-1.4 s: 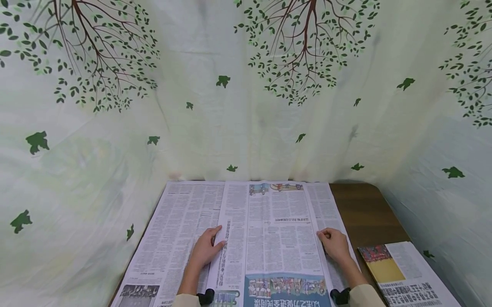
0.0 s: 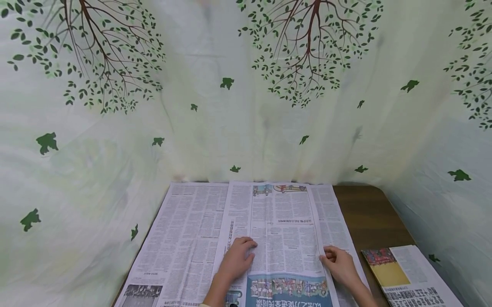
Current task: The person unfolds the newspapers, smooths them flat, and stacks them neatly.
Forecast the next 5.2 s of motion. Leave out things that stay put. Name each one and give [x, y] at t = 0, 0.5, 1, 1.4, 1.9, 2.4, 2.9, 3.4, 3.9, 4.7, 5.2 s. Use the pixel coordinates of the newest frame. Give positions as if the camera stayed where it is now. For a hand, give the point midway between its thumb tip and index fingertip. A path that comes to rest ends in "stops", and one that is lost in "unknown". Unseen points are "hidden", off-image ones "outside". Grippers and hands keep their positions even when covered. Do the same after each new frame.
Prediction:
left hand: [249, 249] [270, 252] [297, 258] [304, 256] [305, 256] [305, 257] [304, 260] [303, 262] [303, 262] [308, 259] [304, 256]

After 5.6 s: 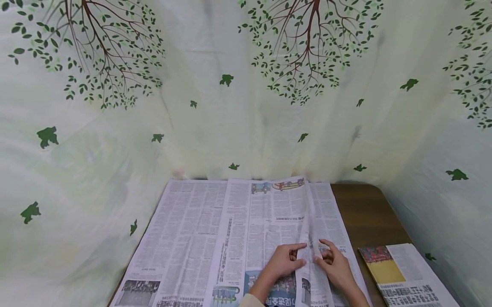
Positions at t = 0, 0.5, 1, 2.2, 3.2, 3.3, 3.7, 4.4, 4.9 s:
large newspaper with blue illustration: [271, 239] [272, 239] [279, 237] [282, 240] [275, 242] [273, 241] [264, 240] [259, 240] [246, 240]
left hand: [299, 252] [297, 252] [280, 246] [252, 241] [223, 245] [221, 246] [213, 249] [199, 246] [187, 247]
right hand: [309, 247] [308, 250] [310, 249] [317, 249] [319, 248] [320, 248] [321, 248] [323, 249] [327, 249]

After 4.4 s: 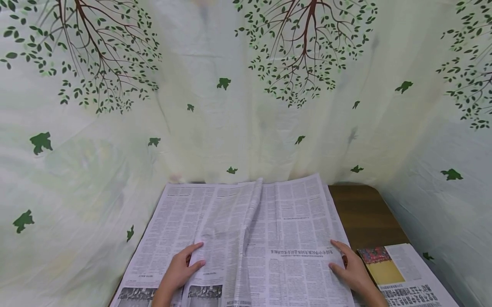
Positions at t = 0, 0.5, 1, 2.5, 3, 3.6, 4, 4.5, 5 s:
large newspaper with blue illustration: [258, 244] [245, 244] [241, 244] stops
left hand: [198, 251] [185, 252] [168, 257] [132, 264] [130, 262] [128, 257] [158, 259] [163, 265] [163, 265]
right hand: [323, 251] [326, 251] [329, 252] [335, 251] [334, 251] [332, 249] [327, 252] [328, 263] [339, 262]

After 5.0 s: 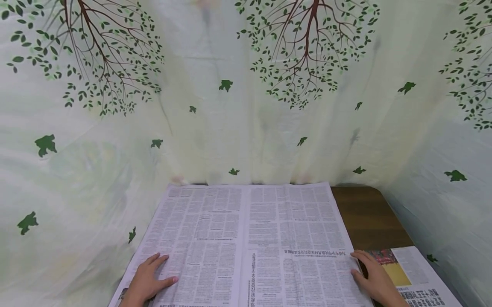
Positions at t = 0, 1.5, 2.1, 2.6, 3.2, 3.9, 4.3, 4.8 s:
folded newspaper with red masthead and yellow photo: [409, 280] [407, 279] [402, 271] [383, 262] [358, 255] [332, 250] [322, 248] [314, 246]
left hand: [166, 266] [207, 266] stops
right hand: [342, 263] [374, 292] [369, 274] [353, 254] [329, 244] [300, 238] [289, 235] [278, 235]

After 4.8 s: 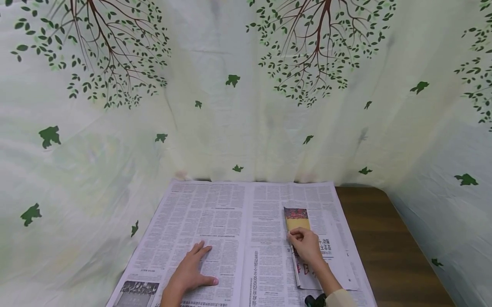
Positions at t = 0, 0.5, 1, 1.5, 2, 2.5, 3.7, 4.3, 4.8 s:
folded newspaper with red masthead and yellow photo: [318, 246] [317, 246] [315, 247] [315, 247] [313, 247] [308, 247] [279, 242] [276, 241] [275, 240]
left hand: [208, 263] [208, 263] [208, 263] [227, 262] [240, 261] [240, 261] [244, 256] [263, 262] [272, 264]
right hand: [281, 234] [298, 241] [331, 253] [332, 256] [331, 254] [326, 250] [298, 245] [295, 247] [291, 265]

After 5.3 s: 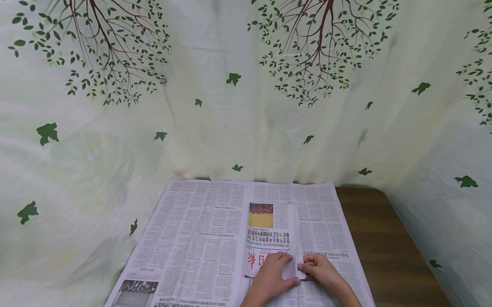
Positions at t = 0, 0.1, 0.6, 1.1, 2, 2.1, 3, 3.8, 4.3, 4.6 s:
left hand: [290, 269] [291, 269] [287, 263] [285, 259] [278, 266] [278, 264] [259, 251] [232, 249] [221, 252] [219, 252]
right hand: [290, 266] [291, 266] [291, 267] [290, 264] [290, 258] [290, 257] [298, 254] [306, 252] [310, 251] [312, 251]

